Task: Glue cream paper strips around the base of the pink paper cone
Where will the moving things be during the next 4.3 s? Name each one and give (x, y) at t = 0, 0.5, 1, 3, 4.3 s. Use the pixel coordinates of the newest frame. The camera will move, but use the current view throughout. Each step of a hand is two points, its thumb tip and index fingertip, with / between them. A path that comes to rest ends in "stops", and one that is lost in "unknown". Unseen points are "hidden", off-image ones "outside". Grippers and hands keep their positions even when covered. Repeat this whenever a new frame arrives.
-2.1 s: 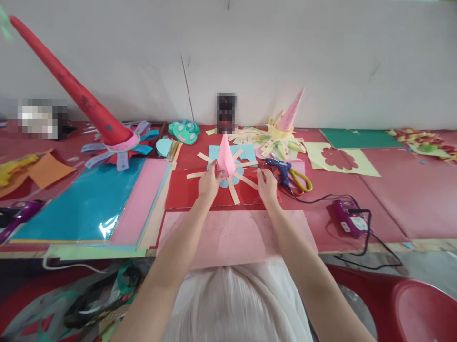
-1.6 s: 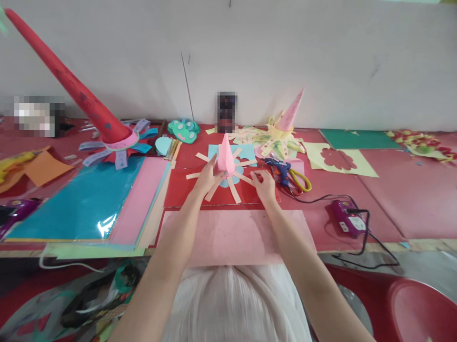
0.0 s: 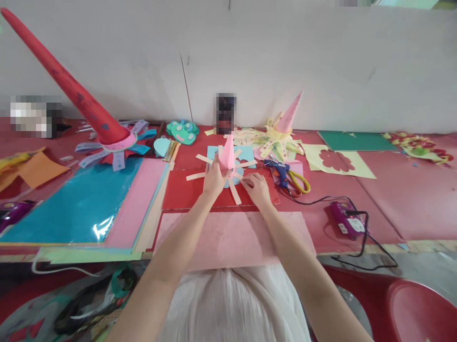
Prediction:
left hand: (231, 170)/(221, 152) (226, 170)/(218, 154) (224, 175)/(213, 152) (222, 165)/(204, 148) (218, 164)/(204, 151)
right hand: (242, 179)/(242, 181) (236, 183)/(236, 185) (229, 192)/(228, 193) unknown

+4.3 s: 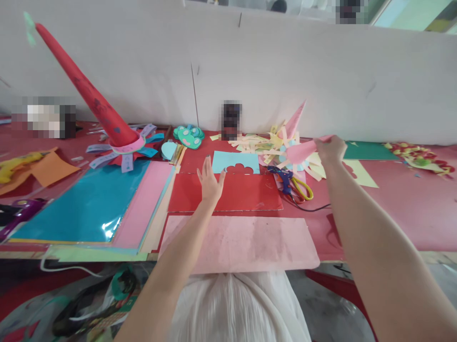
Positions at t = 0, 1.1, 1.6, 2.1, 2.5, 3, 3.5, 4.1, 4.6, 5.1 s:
pink paper cone with cream strips: hidden (234, 166) (230, 174) stops
orange pencil: hidden hidden hidden hidden hidden (183, 157) (183, 157) (203, 163) (204, 168) (197, 161)
left hand: (224, 169)/(210, 155) (189, 164)/(194, 160) (180, 165)/(186, 160) (185, 163)/(191, 160) (193, 164)/(197, 161) (193, 171)/(187, 165) (191, 170)/(191, 165) (189, 170)/(190, 169) (195, 169)/(191, 171) (188, 164)/(187, 168)

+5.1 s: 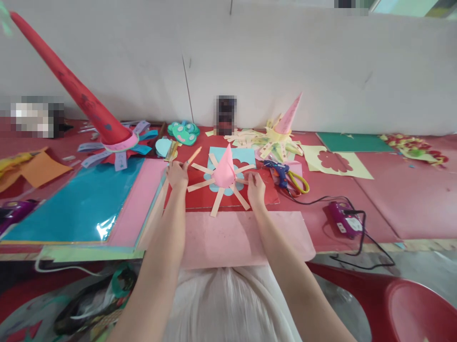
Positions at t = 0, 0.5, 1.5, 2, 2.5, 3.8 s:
pink paper cone with cream strips: (224, 170) (228, 173) (223, 162) (224, 159) (202, 147) (224, 165)
orange pencil: (192, 158) (230, 162) (261, 184) (266, 182) (271, 181) (242, 186)
left hand: (184, 161)/(183, 165) (217, 167)/(214, 167) (224, 169)/(211, 155) (227, 174)/(211, 153) (215, 159)/(192, 141) (227, 179)/(214, 155)
right hand: (253, 173)/(246, 176) (238, 180)/(238, 164) (258, 171)/(258, 175) (265, 169)/(263, 174) (271, 168)/(270, 173) (236, 181)/(235, 182)

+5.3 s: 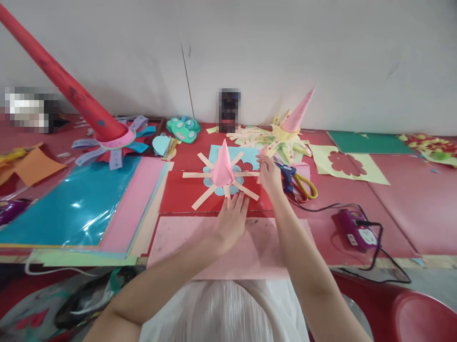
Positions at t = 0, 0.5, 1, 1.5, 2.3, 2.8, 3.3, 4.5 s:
orange pencil: (261, 169) (260, 190) (250, 185) (240, 195) (242, 189) (243, 191) (256, 188) (251, 187)
left hand: (252, 217)/(245, 199) (235, 220)/(230, 201) (234, 220)/(232, 202) (205, 210)/(208, 198) (229, 221)/(229, 204) (230, 224)/(234, 213) (236, 227)/(234, 208) (237, 227)/(234, 209)
right hand: (263, 163)/(255, 158) (248, 173)/(241, 176) (232, 177)/(230, 188) (233, 184)/(236, 183) (238, 186)/(241, 183) (239, 189)/(239, 183) (251, 175)/(248, 174) (233, 184)/(240, 193)

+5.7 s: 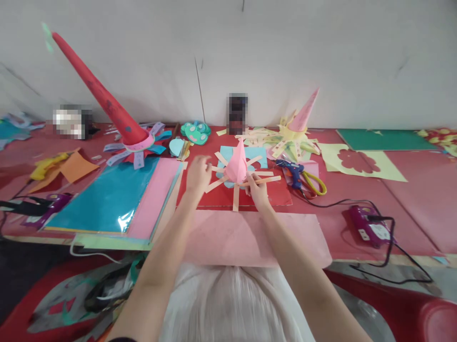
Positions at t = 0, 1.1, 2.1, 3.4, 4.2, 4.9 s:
orange pencil: (266, 181) (264, 178) (264, 182) (249, 174) stops
yellow pencil: hidden hidden (185, 145) (250, 187) (250, 188) (255, 187)
light blue paper cutout: (176, 146) (155, 133) stops
left hand: (208, 164)/(211, 158) (181, 144)/(176, 144) (191, 154)/(190, 156) (240, 194)/(236, 201) (245, 195)/(236, 202) (253, 191)/(248, 201)
right hand: (247, 172)/(247, 184) (244, 173)/(245, 185) (243, 176)/(245, 185) (243, 178)/(245, 187) (248, 173)/(248, 185) (264, 162)/(258, 174)

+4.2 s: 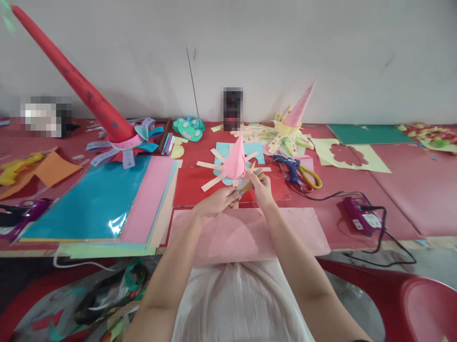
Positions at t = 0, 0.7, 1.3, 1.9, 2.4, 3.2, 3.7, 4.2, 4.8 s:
yellow pencil: (251, 184) (256, 183) (323, 167) (269, 183) (259, 172) (241, 190) (228, 192) (217, 202) (235, 212)
tan pencil: (248, 181) (254, 179) (323, 162) (271, 175) (260, 167) (233, 187) (226, 188) (237, 175) (257, 168)
left hand: (246, 192)/(237, 200) (254, 188)/(249, 198) (205, 198)/(200, 214) (226, 198)/(228, 204) (233, 208)/(238, 210) (230, 196)/(229, 203) (225, 191)/(222, 200) (214, 190)/(217, 199) (235, 208)/(233, 214)
right hand: (248, 170)/(248, 182) (264, 157)/(258, 171) (338, 144)/(328, 158) (282, 164)/(275, 174) (275, 159)/(257, 167) (240, 184)/(231, 185) (229, 192)/(222, 188) (246, 178)/(238, 175) (246, 178)/(246, 170)

